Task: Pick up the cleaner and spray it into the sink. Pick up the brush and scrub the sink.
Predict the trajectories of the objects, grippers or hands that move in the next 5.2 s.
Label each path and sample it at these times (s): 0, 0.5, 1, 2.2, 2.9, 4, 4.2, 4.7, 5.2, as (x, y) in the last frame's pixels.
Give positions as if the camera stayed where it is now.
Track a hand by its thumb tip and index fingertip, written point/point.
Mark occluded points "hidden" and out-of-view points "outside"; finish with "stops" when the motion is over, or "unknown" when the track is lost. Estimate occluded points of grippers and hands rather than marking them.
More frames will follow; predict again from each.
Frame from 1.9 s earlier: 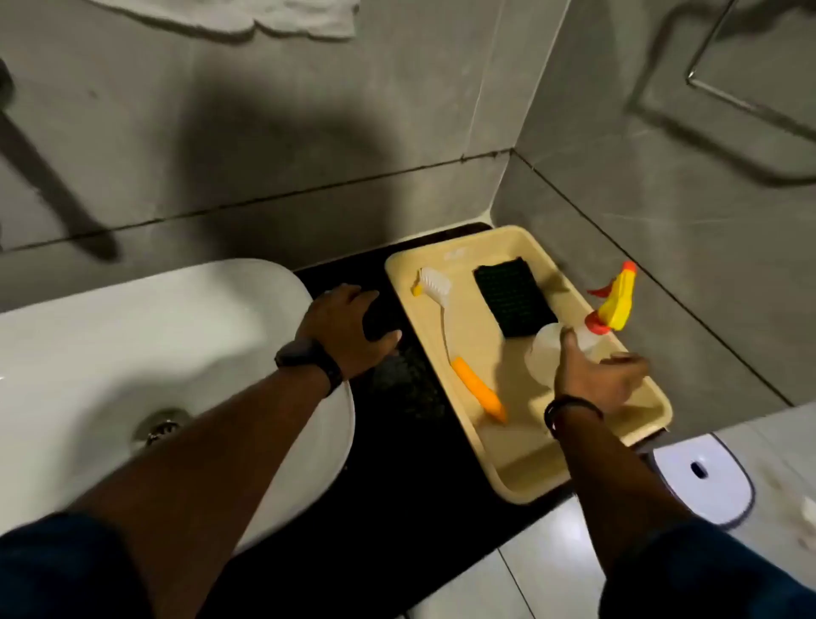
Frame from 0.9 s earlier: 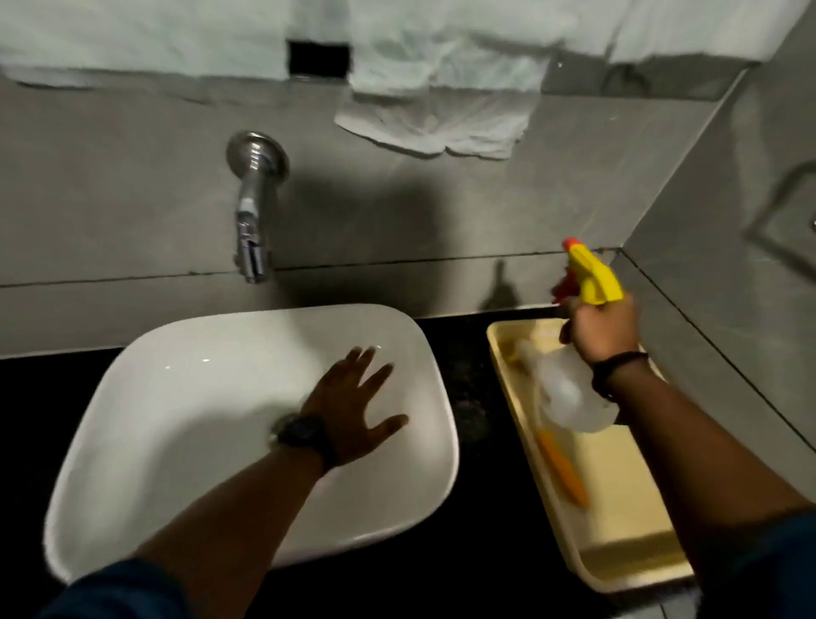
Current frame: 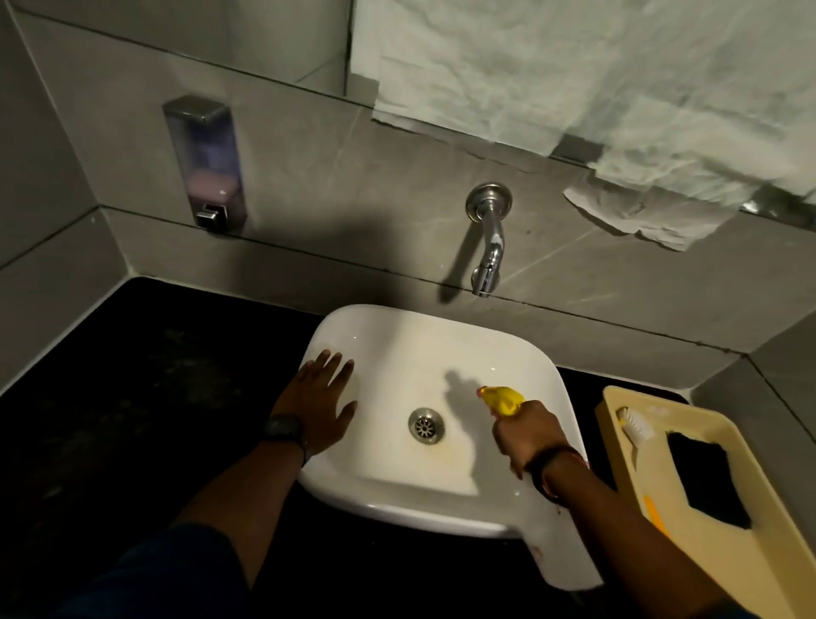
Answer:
spray bottle with yellow and red trigger: (542, 504) (518, 518) (558, 481) (787, 556) (769, 559) stops
white brush with orange handle: (640, 475) (640, 475) (640, 475) (640, 475) (654, 483) (428, 417) (478, 405) (509, 454) (398, 423)
left hand: (356, 398)/(348, 356) (356, 400)/(347, 357) (361, 408)/(352, 364) (615, 439)/(610, 398) (615, 443)/(611, 397) (355, 403)/(336, 348) (354, 400)/(338, 348) (350, 397)/(337, 348) (339, 389)/(333, 343)
right hand: (509, 428)/(497, 424) (474, 445)/(464, 445) (521, 402)/(517, 414) outside (654, 517)/(662, 518) (445, 412)/(476, 433) (469, 413)/(498, 434) (513, 454)/(547, 482) (419, 420)/(442, 423)

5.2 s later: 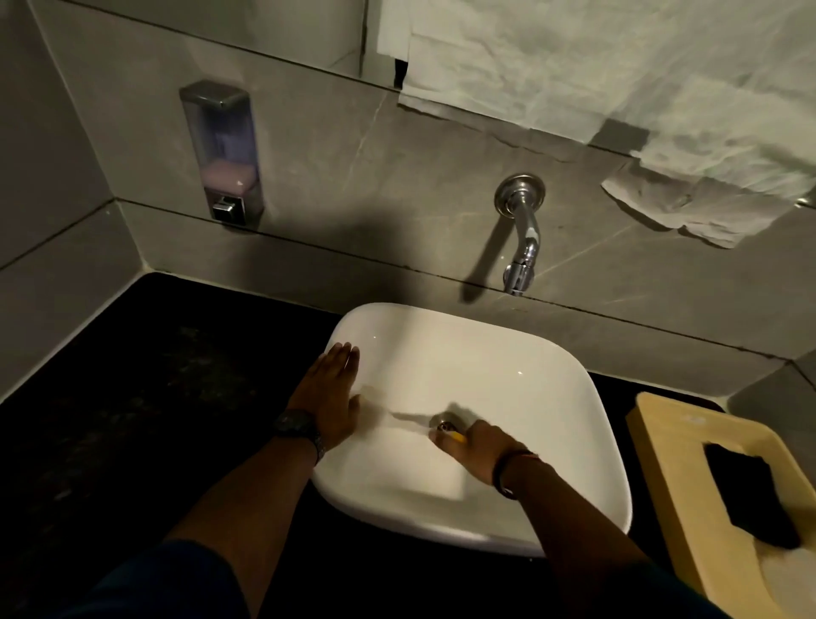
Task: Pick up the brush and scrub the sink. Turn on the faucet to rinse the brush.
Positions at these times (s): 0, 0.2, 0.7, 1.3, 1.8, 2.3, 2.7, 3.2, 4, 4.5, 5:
white brush with orange handle: (421, 428) (541, 416) (490, 402) (520, 479) (477, 417) (534, 505) (539, 478) (510, 443) (536, 362) (578, 366) (582, 376)
left hand: (359, 391)/(353, 342) (359, 392)/(353, 343) (358, 393)/(352, 342) (358, 394)/(354, 343) (356, 394)/(353, 344) (358, 394)/(355, 344) (356, 395)/(354, 345) (351, 399)/(357, 362) (511, 252)/(534, 267) (530, 268)/(523, 262) (529, 271)/(522, 265)
right hand: (444, 426)/(466, 428) (547, 425)/(579, 443) (485, 409)/(514, 427) (537, 477)/(579, 504) (470, 433)/(502, 447) (549, 499)/(581, 501) (553, 476)/(590, 484) (500, 450)/(541, 461) (544, 372)/(584, 412) (583, 372)/(634, 415) (584, 378)/(636, 420)

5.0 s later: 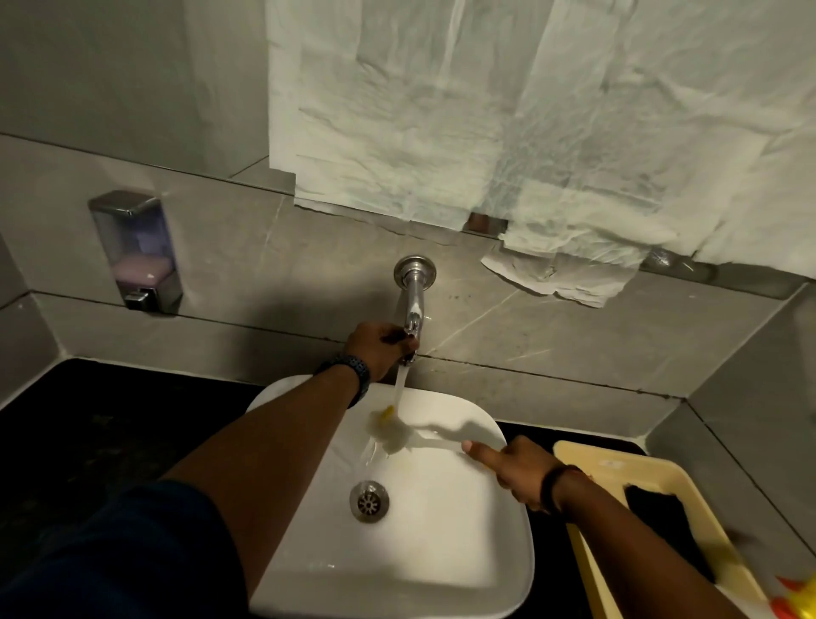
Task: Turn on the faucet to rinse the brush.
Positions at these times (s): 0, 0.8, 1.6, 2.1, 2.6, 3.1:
white brush with orange handle: (446, 443) (455, 412) (477, 440) (470, 453) (452, 467) (605, 480)
left hand: (416, 343)/(412, 337) (417, 347)/(411, 337) (423, 346)/(426, 295) (421, 343)/(422, 293) (420, 343)/(423, 296) (511, 442)/(506, 392)
right hand: (463, 442)/(511, 478) (463, 416)/(500, 452) (485, 459)/(528, 474) (481, 460)/(527, 472) (460, 477)/(507, 489) (607, 503)/(619, 535)

